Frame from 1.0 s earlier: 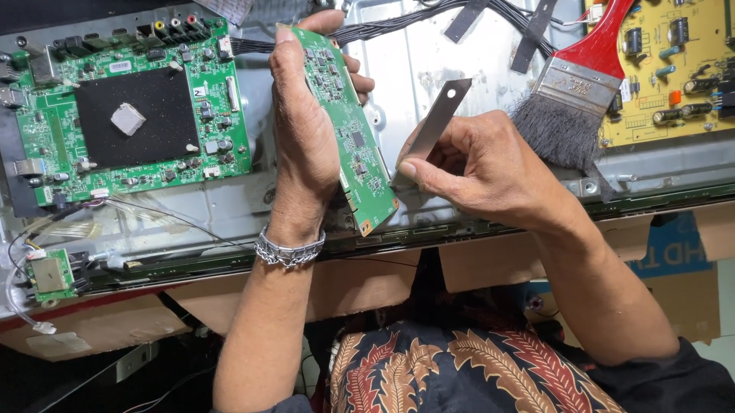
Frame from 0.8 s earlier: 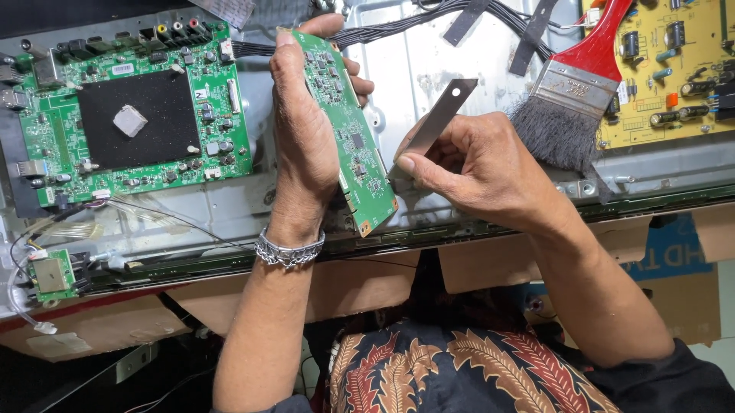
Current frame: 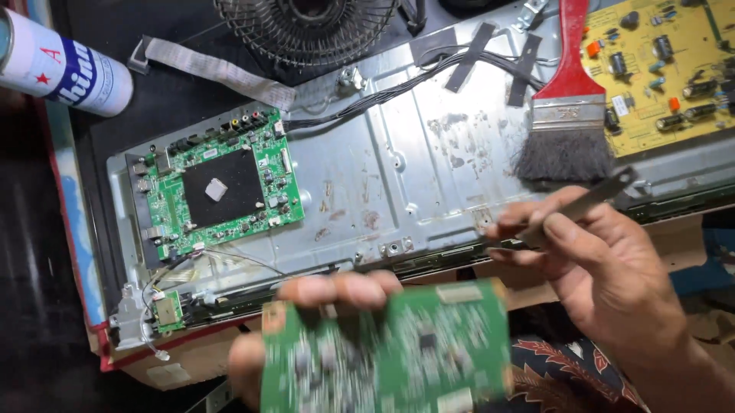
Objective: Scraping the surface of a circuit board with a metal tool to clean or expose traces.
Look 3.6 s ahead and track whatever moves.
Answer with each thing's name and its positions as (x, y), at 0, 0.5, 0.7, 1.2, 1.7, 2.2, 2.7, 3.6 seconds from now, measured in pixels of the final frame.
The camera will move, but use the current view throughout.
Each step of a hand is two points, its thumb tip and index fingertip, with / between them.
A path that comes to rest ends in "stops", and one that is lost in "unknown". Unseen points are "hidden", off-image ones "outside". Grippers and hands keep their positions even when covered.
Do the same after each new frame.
narrow green circuit board: (386, 350) (422, 216) (438, 202) (443, 189) (443, 189) (440, 178) (406, 171) (378, 125)
flat metal cutter blade: (580, 206) (481, 96) (429, 82) (452, 118) (440, 123) (477, 115) (431, 137) (444, 127)
left hand: (260, 344)/(319, 298) (450, 277)/(411, 243) (463, 266)/(455, 231) (405, 203)/(393, 176) (418, 187)/(404, 117) (419, 187)/(397, 120) (375, 172)/(381, 156) (366, 192)/(348, 176)
right hand: (551, 221)/(528, 224) (435, 112)/(423, 121) (392, 103)/(399, 118) (419, 140)/(420, 141) (414, 143)/(419, 142) (441, 133)/(435, 131) (439, 159)/(425, 159) (408, 148)/(412, 158)

